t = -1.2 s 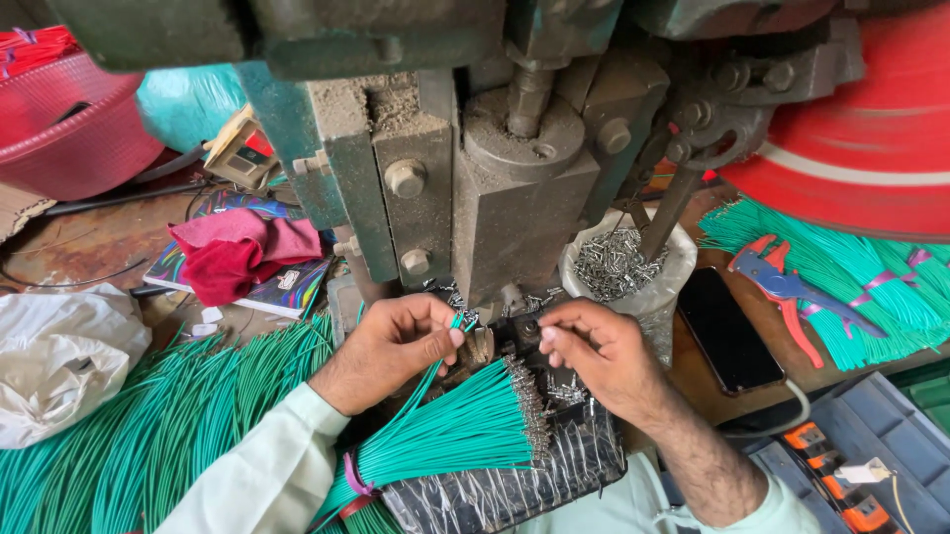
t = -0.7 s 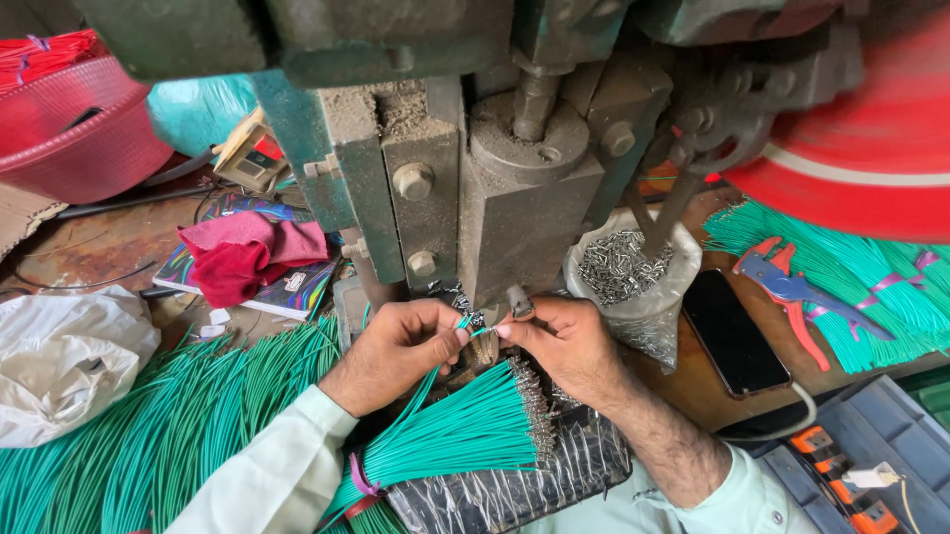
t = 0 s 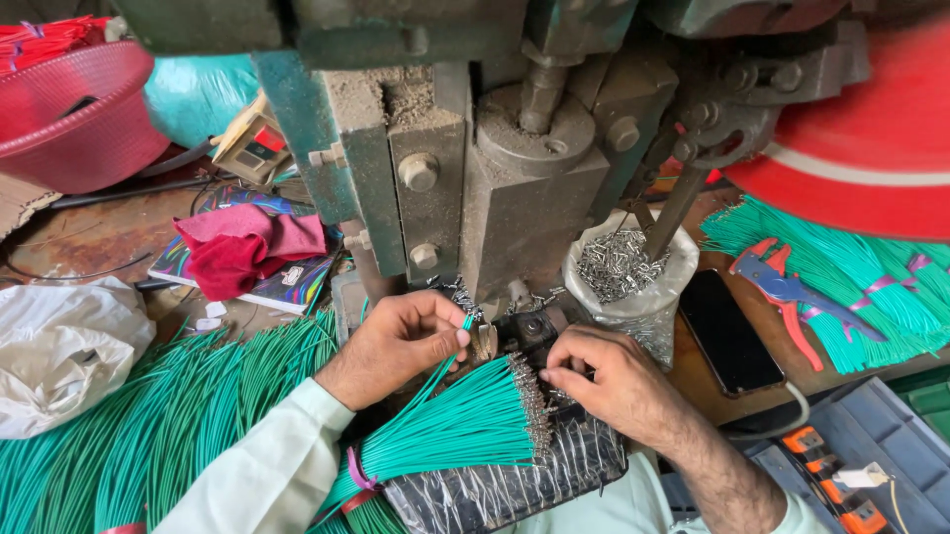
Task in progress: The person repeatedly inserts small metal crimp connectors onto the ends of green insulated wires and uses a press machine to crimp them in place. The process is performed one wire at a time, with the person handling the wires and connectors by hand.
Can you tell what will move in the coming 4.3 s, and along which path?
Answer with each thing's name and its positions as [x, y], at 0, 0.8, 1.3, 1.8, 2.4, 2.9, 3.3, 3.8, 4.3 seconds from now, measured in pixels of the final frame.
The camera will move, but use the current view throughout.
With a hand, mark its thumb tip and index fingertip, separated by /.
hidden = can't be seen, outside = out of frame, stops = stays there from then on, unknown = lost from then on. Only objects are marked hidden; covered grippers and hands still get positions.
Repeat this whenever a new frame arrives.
green insulated wire strands: [435, 378] [424, 380] [438, 379] [422, 384] [411, 390] [428, 378] [428, 378] [423, 383] [413, 386]
small metal crimp connector: hidden hidden [566, 377] [499, 323] hidden hidden hidden hidden hidden
small metal crimp connector: hidden hidden hidden hidden hidden hidden [536, 324] [526, 324] [498, 320]
right hand: [550, 378]/[557, 370] [506, 323]/[497, 317] [573, 382]/[571, 364] [526, 333]/[515, 316] [505, 325]/[497, 317] [558, 383]/[552, 376] [549, 332]/[540, 328] [550, 329]/[534, 319] [508, 322]/[501, 318]

